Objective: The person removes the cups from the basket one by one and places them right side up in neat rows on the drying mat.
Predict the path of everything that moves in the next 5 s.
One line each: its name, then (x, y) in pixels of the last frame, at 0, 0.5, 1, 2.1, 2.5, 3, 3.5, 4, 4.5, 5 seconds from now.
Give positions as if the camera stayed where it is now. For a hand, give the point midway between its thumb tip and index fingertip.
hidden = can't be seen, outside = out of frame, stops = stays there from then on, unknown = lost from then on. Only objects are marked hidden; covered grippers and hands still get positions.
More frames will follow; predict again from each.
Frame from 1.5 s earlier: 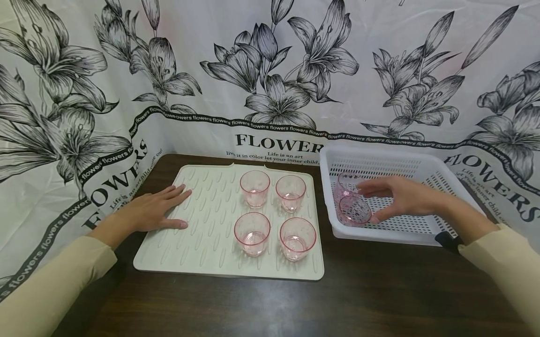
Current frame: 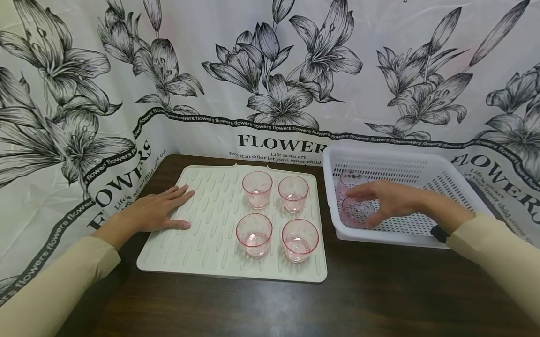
clear pink cup: (358, 212) (362, 208) (367, 188) (301, 170) (261, 178) (222, 200) (208, 220) (205, 231) stops
right hand: (351, 212) (358, 206) (364, 182) (297, 163) (253, 171) (212, 195) (198, 215) (195, 225) (200, 215) (235, 178)

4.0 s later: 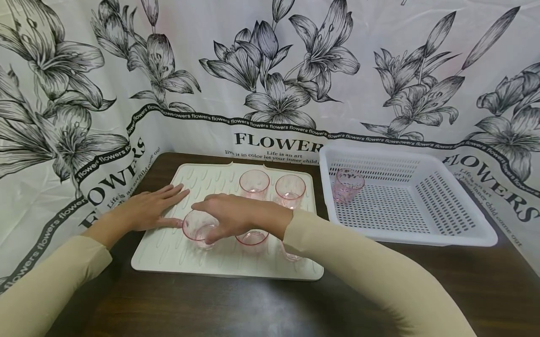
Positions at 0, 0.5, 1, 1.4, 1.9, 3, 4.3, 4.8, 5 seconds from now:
clear pink cup: (348, 185) (348, 185) (348, 185) (348, 185) (348, 185) (349, 186) (350, 163) (340, 154) (332, 151)
right hand: (192, 224) (198, 214) (233, 177) (293, 155) (337, 165) (344, 181) (346, 156) (335, 146) (328, 143)

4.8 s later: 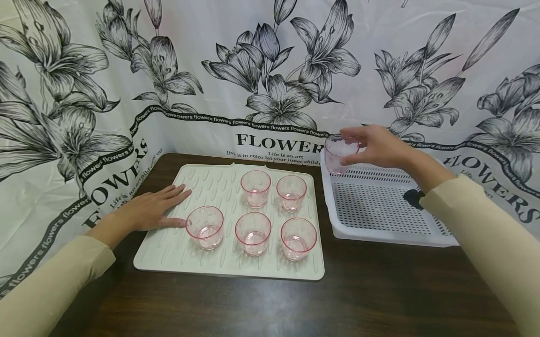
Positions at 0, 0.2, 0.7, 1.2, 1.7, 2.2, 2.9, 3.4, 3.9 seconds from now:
clear pink cup: (340, 154) (333, 151) (303, 149) (263, 152) (235, 160) (218, 172) (214, 186) stops
right hand: (336, 147) (328, 144) (298, 141) (254, 145) (226, 153) (208, 164) (204, 180) (208, 173) (257, 138)

